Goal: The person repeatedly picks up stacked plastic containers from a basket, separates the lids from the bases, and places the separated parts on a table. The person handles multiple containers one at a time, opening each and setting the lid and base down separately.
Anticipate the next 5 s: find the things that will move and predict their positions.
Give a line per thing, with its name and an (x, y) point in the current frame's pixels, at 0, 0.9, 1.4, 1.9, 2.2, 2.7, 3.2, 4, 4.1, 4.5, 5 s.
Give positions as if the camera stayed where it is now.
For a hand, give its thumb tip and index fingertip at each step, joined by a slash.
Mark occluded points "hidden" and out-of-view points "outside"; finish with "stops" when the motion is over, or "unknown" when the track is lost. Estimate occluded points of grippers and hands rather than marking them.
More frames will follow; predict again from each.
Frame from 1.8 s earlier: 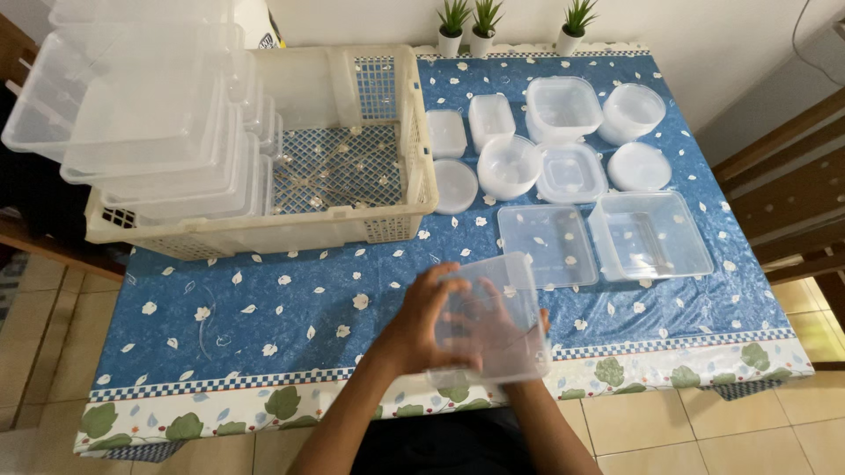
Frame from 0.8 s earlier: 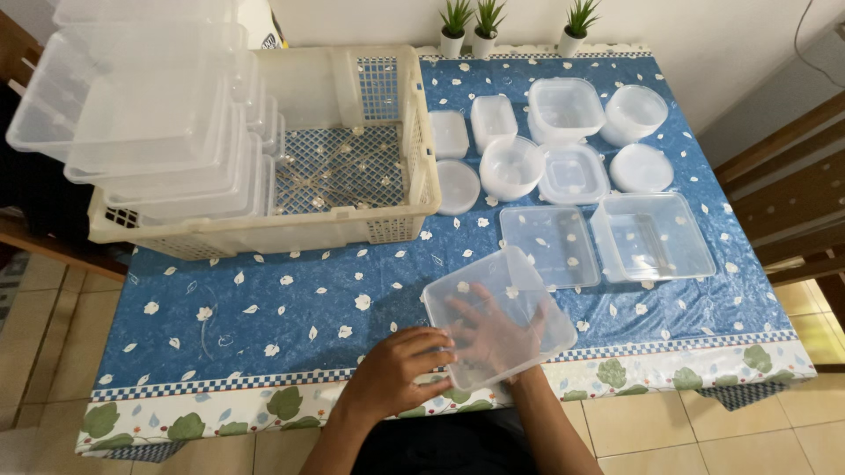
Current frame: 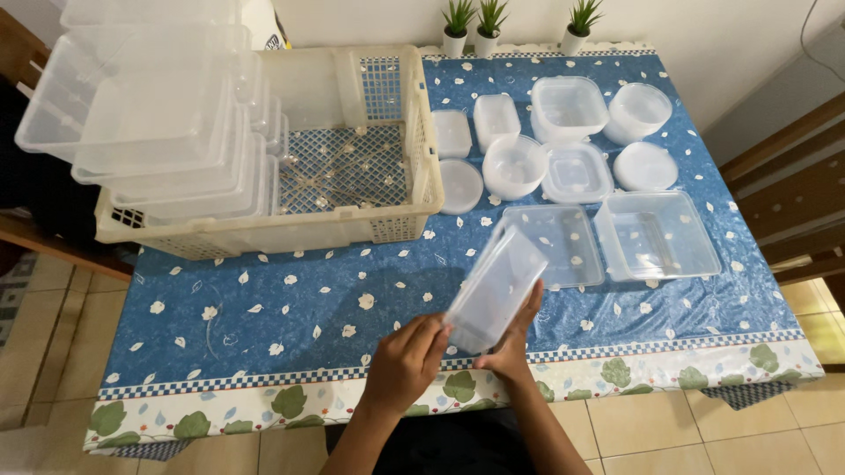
clear square plastic container base: (500, 289) (476, 298) stops
clear square plastic lid: (478, 277) (459, 288) (456, 289) (454, 287) (451, 281) (459, 282) (460, 286) (456, 283) (455, 284) (455, 284) (427, 272)
left hand: (448, 329)/(445, 322) (431, 339)/(440, 305) (422, 338)/(433, 315) (419, 330)/(425, 317) (418, 327)/(421, 316) (427, 332)/(430, 299) (423, 329)/(429, 300) (419, 328)/(423, 290) (420, 328)/(420, 289) (420, 332)/(422, 287) (414, 334)/(407, 287)
right hand: (471, 363)/(544, 282) (444, 355)/(518, 285) (441, 359)/(517, 288) (438, 360)/(516, 286) (437, 359)/(515, 286) (439, 352)/(519, 289) stops

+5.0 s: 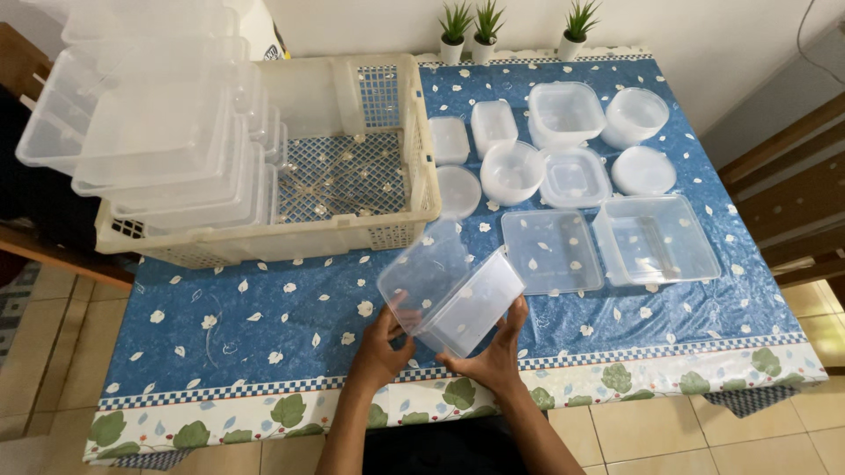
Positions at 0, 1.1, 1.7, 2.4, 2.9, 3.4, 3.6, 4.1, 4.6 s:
clear square plastic container base: (469, 302) (553, 322) (711, 250) (680, 233) (672, 230) (652, 237) stops
clear square plastic lid: (425, 276) (414, 292) (425, 297) (431, 295) (430, 296) (431, 298) (431, 297) (434, 294) (521, 261)
left hand: (412, 338)/(404, 291) (414, 345)/(413, 346) (420, 347)/(416, 347) (422, 347)/(419, 349) (423, 349)/(420, 350) (423, 349)/(420, 351) (420, 348)/(421, 349) (411, 341)/(411, 329) (428, 353)/(424, 328)
right hand: (436, 357)/(517, 293) (576, 380)/(599, 296) (771, 264)/(719, 251) (752, 239)/(736, 237) (731, 224)/(728, 215) (706, 214)/(726, 210) (607, 265)/(618, 257) (484, 344)/(495, 332) (535, 308)/(526, 308)

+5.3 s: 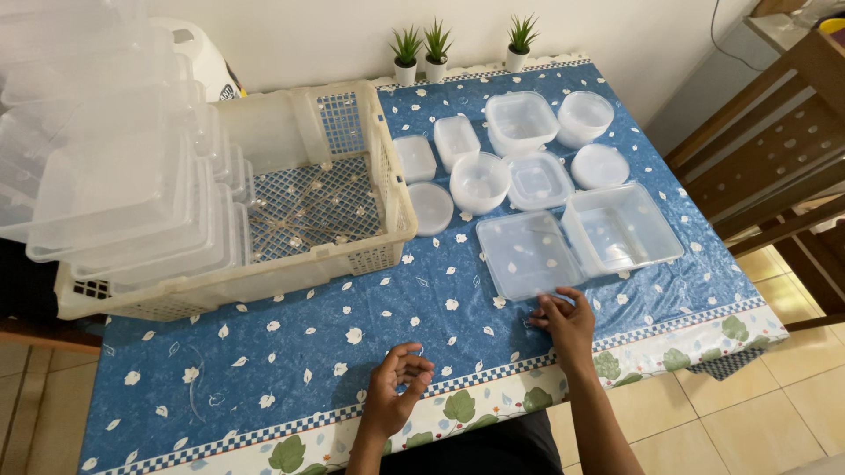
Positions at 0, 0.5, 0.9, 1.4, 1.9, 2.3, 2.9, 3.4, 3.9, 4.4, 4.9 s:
clear square plastic container base: (92, 174) (92, 174) (92, 174) (92, 174) (70, 171) (224, 222) (484, 321) (483, 333) (483, 365) (485, 362) (472, 367)
clear square plastic lid: (84, 161) (84, 161) (84, 161) (84, 161) (60, 158) (220, 212) (460, 314) (459, 327) (466, 372) (467, 369) (453, 375)
left hand: (428, 373)/(422, 347) (429, 375)/(426, 353) (430, 375)/(428, 355) (179, 214)/(138, 206) (155, 214)/(133, 200) (304, 322)/(288, 336) (457, 377)/(443, 375) (459, 383)/(445, 365) (418, 309)/(428, 299) (419, 310)/(419, 302) (535, 379)/(498, 364)
right hand: (544, 297)/(555, 288) (512, 312)/(527, 285) (506, 314)/(523, 288) (507, 314)/(522, 289) (507, 313)/(520, 291) (513, 316)/(528, 293) (467, 415)/(522, 315) (472, 406)/(513, 308) (515, 410)/(470, 317) (521, 389)/(468, 319) (511, 384)/(468, 322)

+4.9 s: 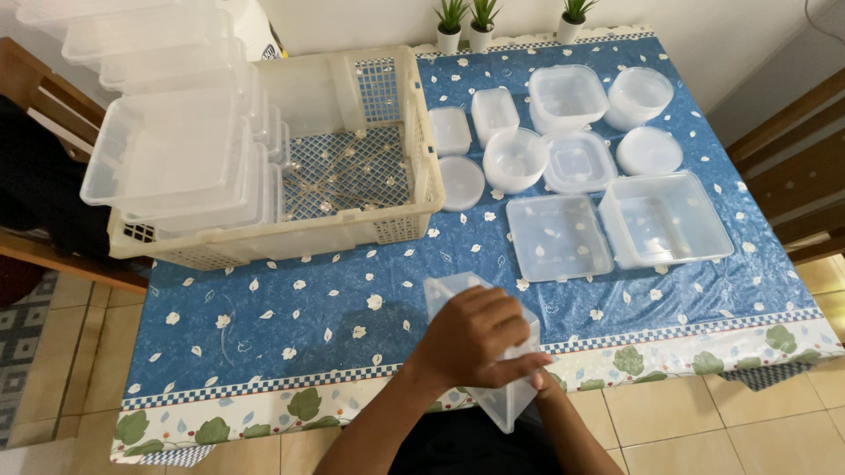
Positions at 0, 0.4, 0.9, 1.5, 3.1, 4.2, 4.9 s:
clear square plastic container base: (488, 346) (488, 346) (488, 345) (489, 337) (495, 319) (511, 297) (540, 295)
clear square plastic lid: (469, 351) (468, 351) (469, 350) (470, 341) (484, 322) (505, 295) (536, 282)
left hand: (552, 364)/(516, 345) (566, 375)/(505, 351) (567, 387)/(512, 357) (563, 420)/(526, 379) (548, 407)/(533, 390) (544, 382)/(535, 380) (478, 341)/(483, 327)
right hand: (528, 367)/(491, 302) (526, 360)/(497, 303) (521, 354)/(497, 304) (507, 344)/(484, 304) (491, 339)/(483, 345) (561, 338)/(518, 285) (537, 352)/(561, 282)

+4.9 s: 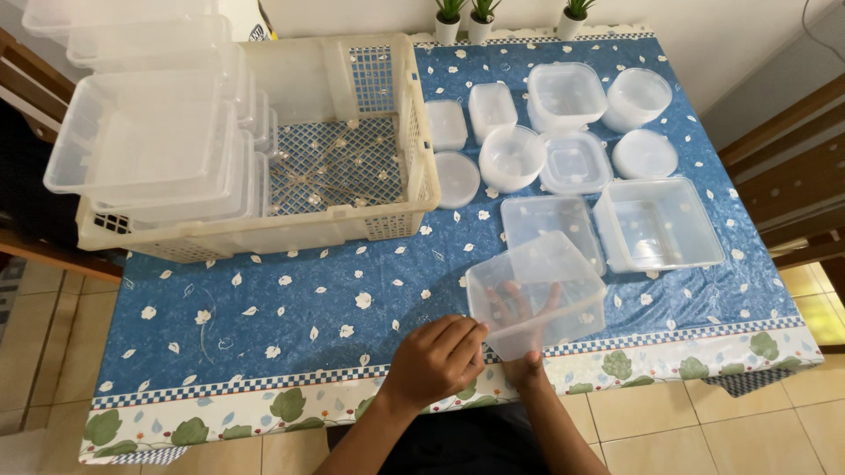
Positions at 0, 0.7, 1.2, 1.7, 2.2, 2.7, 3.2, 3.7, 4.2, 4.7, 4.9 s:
clear square plastic container base: (539, 298) (531, 299) (526, 301) (495, 344) (489, 349) (497, 358) (492, 361) (501, 329) (582, 293) (727, 227) (709, 227)
clear square plastic lid: (535, 285) (522, 284) (519, 287) (469, 342) (463, 348) (465, 354) (459, 356) (401, 305) (335, 378) (353, 362) (352, 361)
left hand: (474, 343)/(479, 329) (467, 341)/(476, 328) (459, 343)/(471, 326) (428, 289)/(449, 319) (427, 291)/(444, 319) (430, 305)/(454, 317) (419, 310)/(443, 334) (369, 313)/(392, 330) (326, 326)/(345, 336) (344, 337)/(356, 337) (341, 334)/(353, 335)
right hand: (532, 355)/(556, 283) (514, 349)/(551, 285) (510, 353)/(551, 288) (471, 377)/(518, 301) (469, 349)/(496, 301) (483, 327)/(493, 304) (489, 324)/(487, 300) (463, 389)/(527, 300) (624, 342)/(561, 273) (781, 245)/(725, 238) (771, 224)/(728, 225)

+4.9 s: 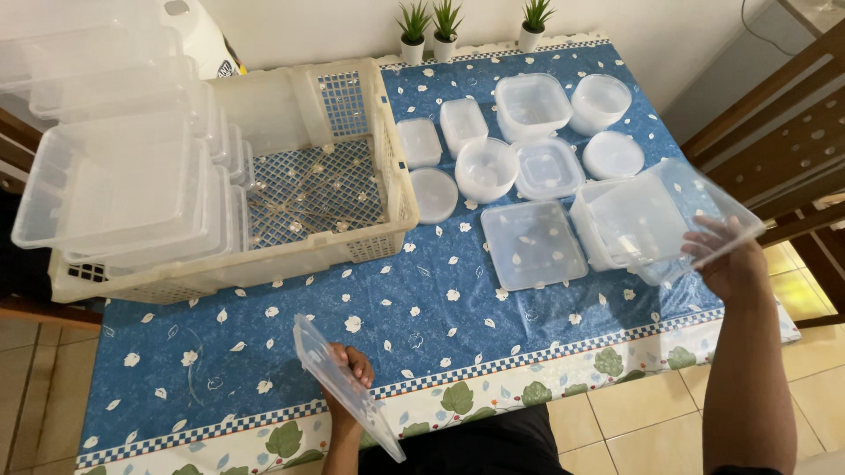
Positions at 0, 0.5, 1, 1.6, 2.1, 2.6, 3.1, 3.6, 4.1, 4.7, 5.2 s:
clear square plastic container base: (680, 222) (651, 218) (642, 214) (634, 222) stops
clear square plastic lid: (346, 387) (337, 388) (339, 388) (377, 376) (413, 337) (530, 245) stops
left hand: (333, 360)/(345, 360) (329, 372)/(344, 360) (331, 367)/(345, 359) (344, 349)/(362, 355) (364, 343)/(372, 353) (374, 347)/(379, 339) (380, 346)/(386, 338) (383, 347)/(389, 339) (385, 348)/(393, 343) (292, 304)/(281, 318) (184, 229)/(166, 219)
right hand: (736, 214)/(697, 218) (730, 222)/(726, 206) (683, 245)/(689, 239) (551, 324)/(547, 304) (481, 365)/(470, 358) (565, 298)/(563, 293) (563, 287)/(561, 279) (565, 284)/(562, 279) (565, 285)/(562, 279) (559, 288)/(563, 274) (559, 291)/(564, 278)

